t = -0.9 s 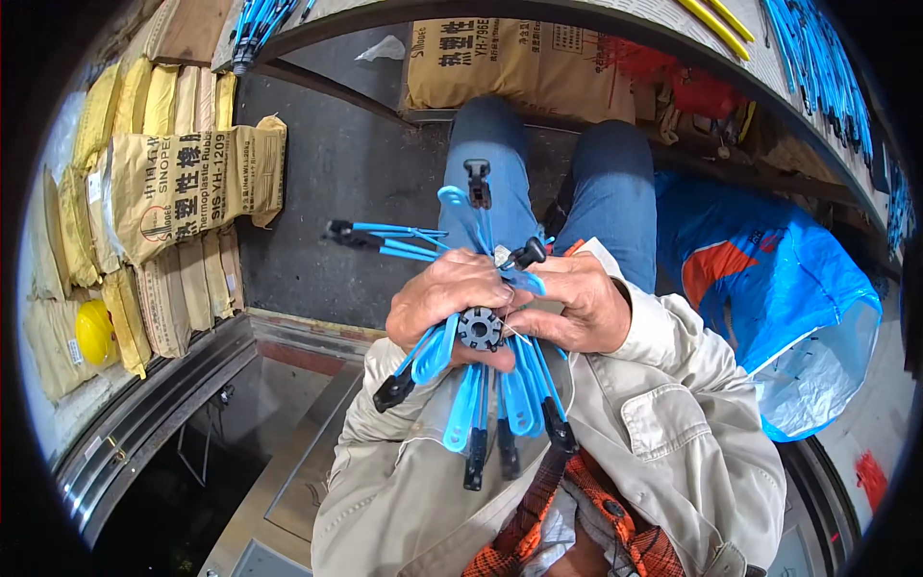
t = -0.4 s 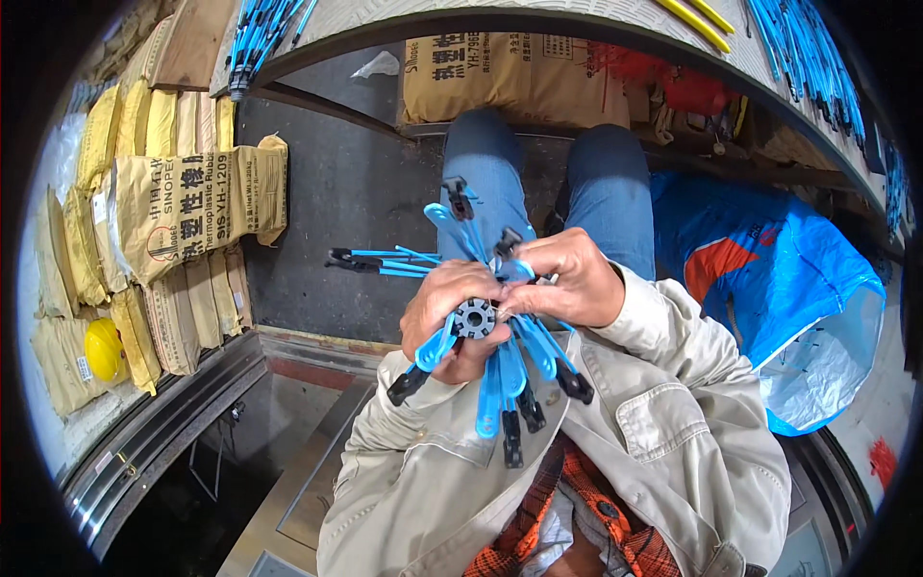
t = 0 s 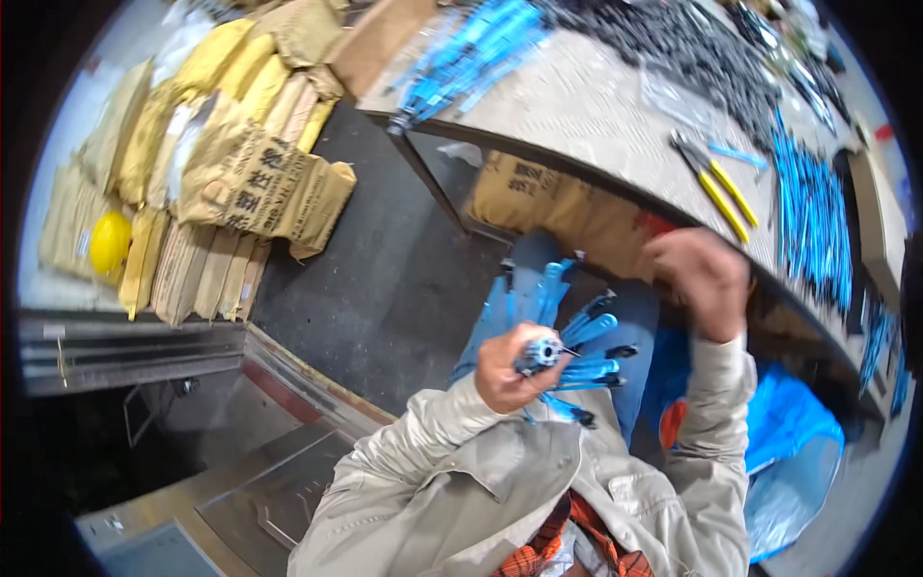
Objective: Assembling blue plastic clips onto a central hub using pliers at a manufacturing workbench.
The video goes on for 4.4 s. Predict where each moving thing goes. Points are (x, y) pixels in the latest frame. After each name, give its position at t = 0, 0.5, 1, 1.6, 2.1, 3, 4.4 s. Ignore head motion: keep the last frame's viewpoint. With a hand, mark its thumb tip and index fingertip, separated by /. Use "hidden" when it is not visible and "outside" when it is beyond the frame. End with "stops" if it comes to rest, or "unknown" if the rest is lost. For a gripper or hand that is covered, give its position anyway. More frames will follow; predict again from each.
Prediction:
hub assembly with blue ribs: (544, 353) (545, 346) (527, 370) (524, 369) (528, 375) (531, 383) (536, 373)
yellow-handled pliers: (710, 179) (754, 189) (635, 340) (627, 345) (622, 358) (612, 387) (615, 389)
left hand: (566, 361)/(558, 342) (563, 371)/(562, 349) (558, 389)/(558, 360) (559, 403)/(555, 357) (562, 411)/(567, 356) (560, 422)/(576, 368) (567, 425)/(576, 355)
right hand: (665, 262)/(659, 252) (725, 226)/(728, 220) (646, 297)/(643, 292) (641, 310)/(640, 312) (632, 347)/(637, 339) (624, 424)/(617, 405) (633, 394)/(635, 361)

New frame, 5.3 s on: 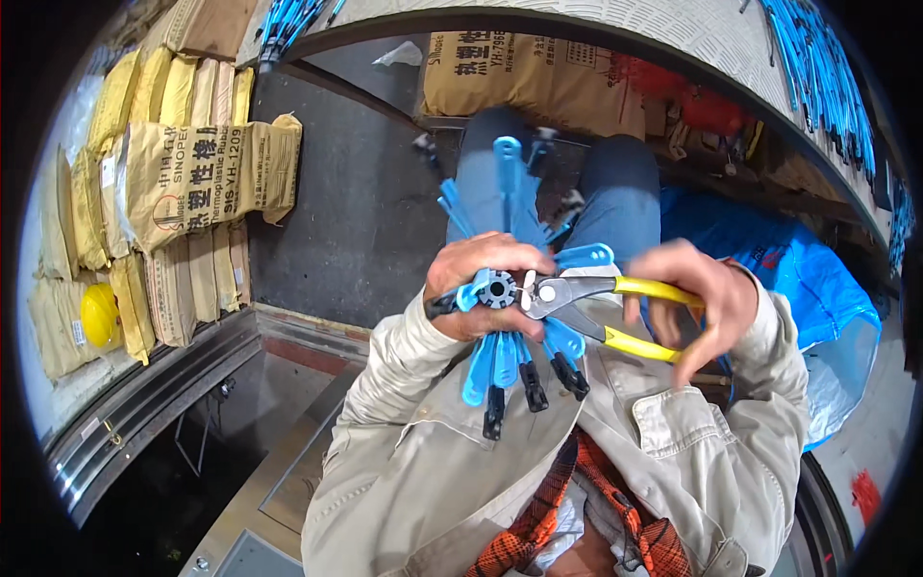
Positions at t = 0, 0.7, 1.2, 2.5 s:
hub assembly with blue ribs: (499, 290) (513, 284) (527, 279) outside
yellow-handled pliers: (606, 309) (606, 265) (646, 262) (743, 46)
left hand: (546, 349)/(549, 270) (569, 318)/(543, 249) (561, 335)/(555, 266) unknown
right hand: (641, 350)/(617, 314) (607, 271)/(629, 256) (671, 298)/(684, 264) (739, 79)/(768, 66)

